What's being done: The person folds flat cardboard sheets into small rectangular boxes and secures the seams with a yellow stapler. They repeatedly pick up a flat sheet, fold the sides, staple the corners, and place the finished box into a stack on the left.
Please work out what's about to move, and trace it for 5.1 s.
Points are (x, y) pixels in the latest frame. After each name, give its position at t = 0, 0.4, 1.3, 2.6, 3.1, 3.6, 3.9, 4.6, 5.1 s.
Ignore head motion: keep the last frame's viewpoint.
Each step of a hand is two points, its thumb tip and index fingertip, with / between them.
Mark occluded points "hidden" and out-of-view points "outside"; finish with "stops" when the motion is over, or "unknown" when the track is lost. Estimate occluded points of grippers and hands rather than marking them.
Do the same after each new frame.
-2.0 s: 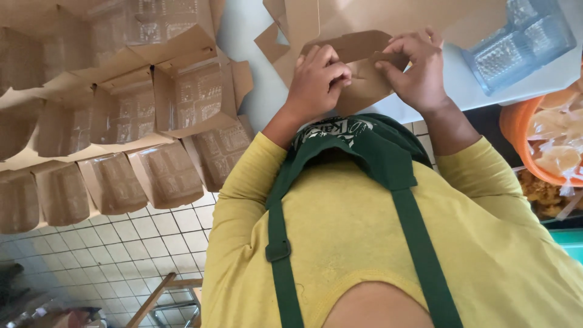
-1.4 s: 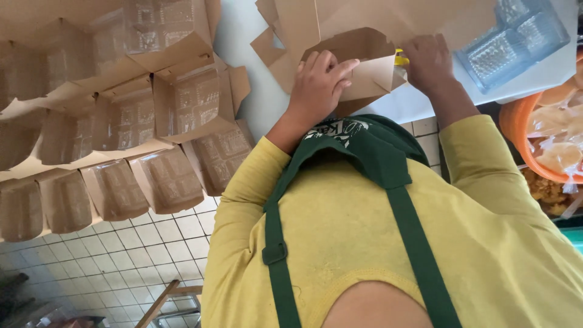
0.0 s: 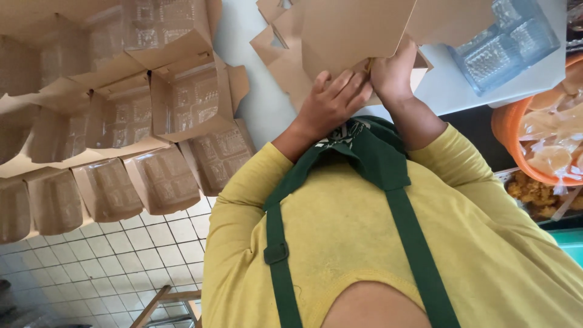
brown cardboard box: (360, 50) (325, 44) (333, 106) (179, 178) (183, 165) (215, 134) (271, 114) (269, 88) (301, 140)
yellow stapler: (369, 64) (459, 39) hidden hidden (429, 103) stops
stack of flat cardboard sheets: (419, 20) (419, 20) (419, 20) (419, 20) (332, 40) (441, 53) (490, 39) stops
left hand: (358, 96)/(369, 83) (301, 105)/(287, 71) (290, 119)/(281, 99) (159, 213)/(144, 201) (162, 188)/(150, 176) (189, 147)/(178, 143) (260, 97)/(263, 99) (253, 152)/(242, 144) (258, 143)/(246, 138)
right hand: (383, 31)/(377, 26) (440, 56)/(460, 38) (370, 15)/(347, 23) (404, 54)/(420, 43) (410, 27)/(441, 5) (539, 8)/outside (367, 72)/(349, 57) (309, 43)/(309, 46) (390, 54)/(400, 32)

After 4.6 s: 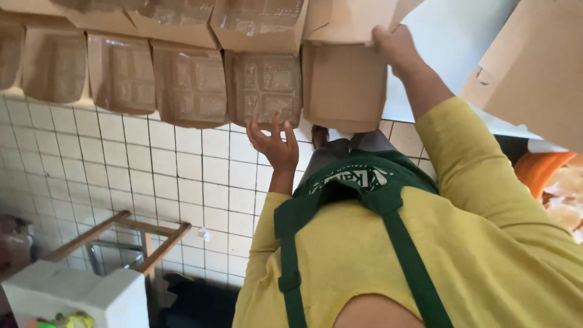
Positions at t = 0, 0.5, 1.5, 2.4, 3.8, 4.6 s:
brown cardboard box: (346, 64) (393, 123) stops
brown cardboard box: hidden hidden (538, 91) (525, 87) (503, 84) (491, 91)
left hand: (286, 124)/(278, 113) (294, 116)/(282, 108) (428, 122)/(422, 114) (462, 92)/(454, 86) (434, 105)/(450, 84) (479, 119)/(479, 118)
right hand: (377, 30)/(372, 34) (454, 68)/(474, 50) outside (478, 117)/(469, 102) outside (503, 105)/(492, 103)

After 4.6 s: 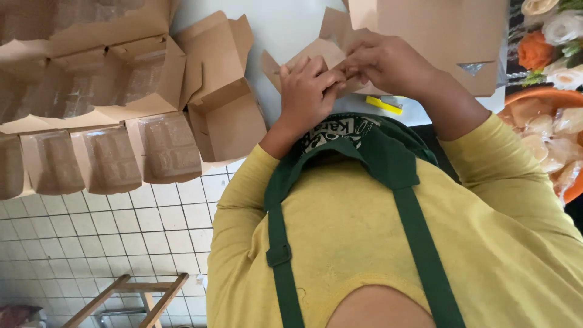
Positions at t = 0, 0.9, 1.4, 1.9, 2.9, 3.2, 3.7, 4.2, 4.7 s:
brown cardboard box: (342, 55) (345, 52) (341, 57) (321, 60) (315, 57) (328, 41) (371, 59) (366, 48) (341, 72)
yellow stapler: (385, 104) (387, 103) (396, 99) (360, 34) (347, 46) (425, 24) (428, 51) stops
left hand: (341, 84)/(341, 83) (332, 78)/(330, 53) (339, 85)/(335, 61) (352, 92)/(350, 74) (337, 85)/(334, 87) (302, 65)/(300, 68) (296, 91)/(299, 94) (287, 97)/(285, 89) (322, 82)/(311, 84)
right hand: (359, 66)/(348, 66) (395, 113)/(389, 103) (396, 114)/(395, 93) (348, 34)/(351, 34) (344, 46)/(339, 52) (411, 36)/(436, 15) (411, 83)/(384, 23) (354, 85)/(354, 70) (323, 119)/(330, 87)

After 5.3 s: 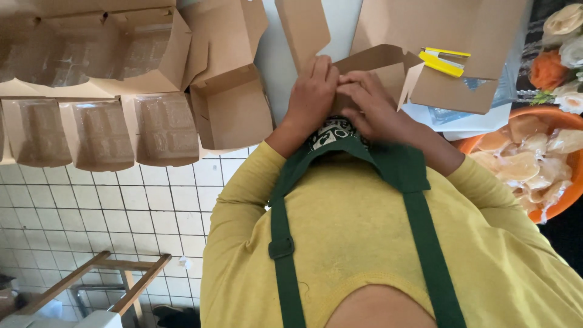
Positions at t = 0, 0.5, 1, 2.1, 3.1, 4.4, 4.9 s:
brown cardboard box: (228, 87) (228, 87) (228, 87) (228, 87) (228, 87) (228, 87) (253, 102)
brown cardboard box: (364, 73) (380, 82) (394, 80) (392, 63) (405, 69) (315, 113) (288, 61)
yellow stapler: (444, 62) (444, 62) (444, 62) (416, 46) (445, 40) (489, 55) (489, 55)
left hand: (341, 81)/(334, 78) (353, 104)/(358, 98) (361, 109)/(366, 109) (367, 98)/(373, 80) (343, 78)/(344, 72) (303, 20)/(304, 54) (298, 147)/(279, 135)
right hand: (346, 110)/(338, 90) (386, 105)/(397, 94) (390, 95)/(386, 86) (403, 37)/(409, 48) (466, 24)/(456, 23) (405, 9)/(379, 4) unknown

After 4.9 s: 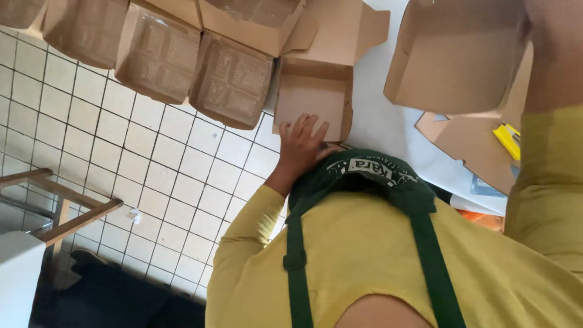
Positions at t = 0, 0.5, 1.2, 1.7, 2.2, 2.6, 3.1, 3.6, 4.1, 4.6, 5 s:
brown cardboard box: (316, 84) (327, 113) (315, 114) (345, 86) stops
brown cardboard box: (413, 59) (387, 24) outside stops
brown cardboard box: hidden hidden outside outside (556, 47) outside outside outside outside outside outside
yellow stapler: (508, 140) (508, 140) (508, 140) (487, 119) (520, 163) (544, 132) (571, 124) (576, 108) (497, 133) outside outside
stack of flat cardboard sheets: (478, 137) (478, 137) (478, 137) (478, 137) (525, 57) (579, 57) outside stops
left hand: (335, 146)/(323, 127) (303, 155)/(299, 152) (279, 160)/(286, 129) (397, 102)/(406, 85) (439, 117)/(454, 110) (440, 105)/(440, 106) (460, 88)/(467, 85) (482, 80)/(483, 75) (498, 59)/(494, 55) (442, 64)/(444, 56) (462, 61)/(464, 53)

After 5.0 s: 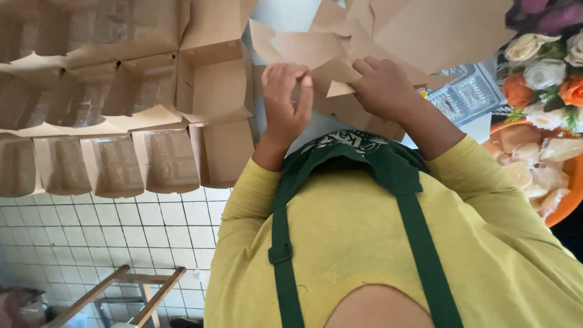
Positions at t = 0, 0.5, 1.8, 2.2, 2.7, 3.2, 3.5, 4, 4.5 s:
brown cardboard box: (351, 55) (367, 59) (366, 61) (364, 56) (384, 71) (380, 74) (378, 72) (355, 59) (351, 48)
yellow stapler: (424, 93) (424, 93) (424, 93) (424, 93) (451, 47) (424, 34) (389, 54) (477, 50) (400, 71)
left hand: (311, 79)/(308, 72) (327, 59)/(316, 61) (352, 98)/(357, 93) (344, 83)/(352, 55) (368, 94)/(380, 72) (367, 93)/(367, 90) (369, 100)/(367, 98) (315, 72)/(312, 81) (255, 77)/(271, 75)
right hand: (355, 94)/(349, 80) (346, 96)/(351, 81) (376, 79)/(374, 74) (421, 78)/(412, 65) (445, 38)/(440, 31) (404, 23)/(409, 42) (375, 46)/(378, 60) (455, 53)/(475, 32) (386, 96)/(404, 50)

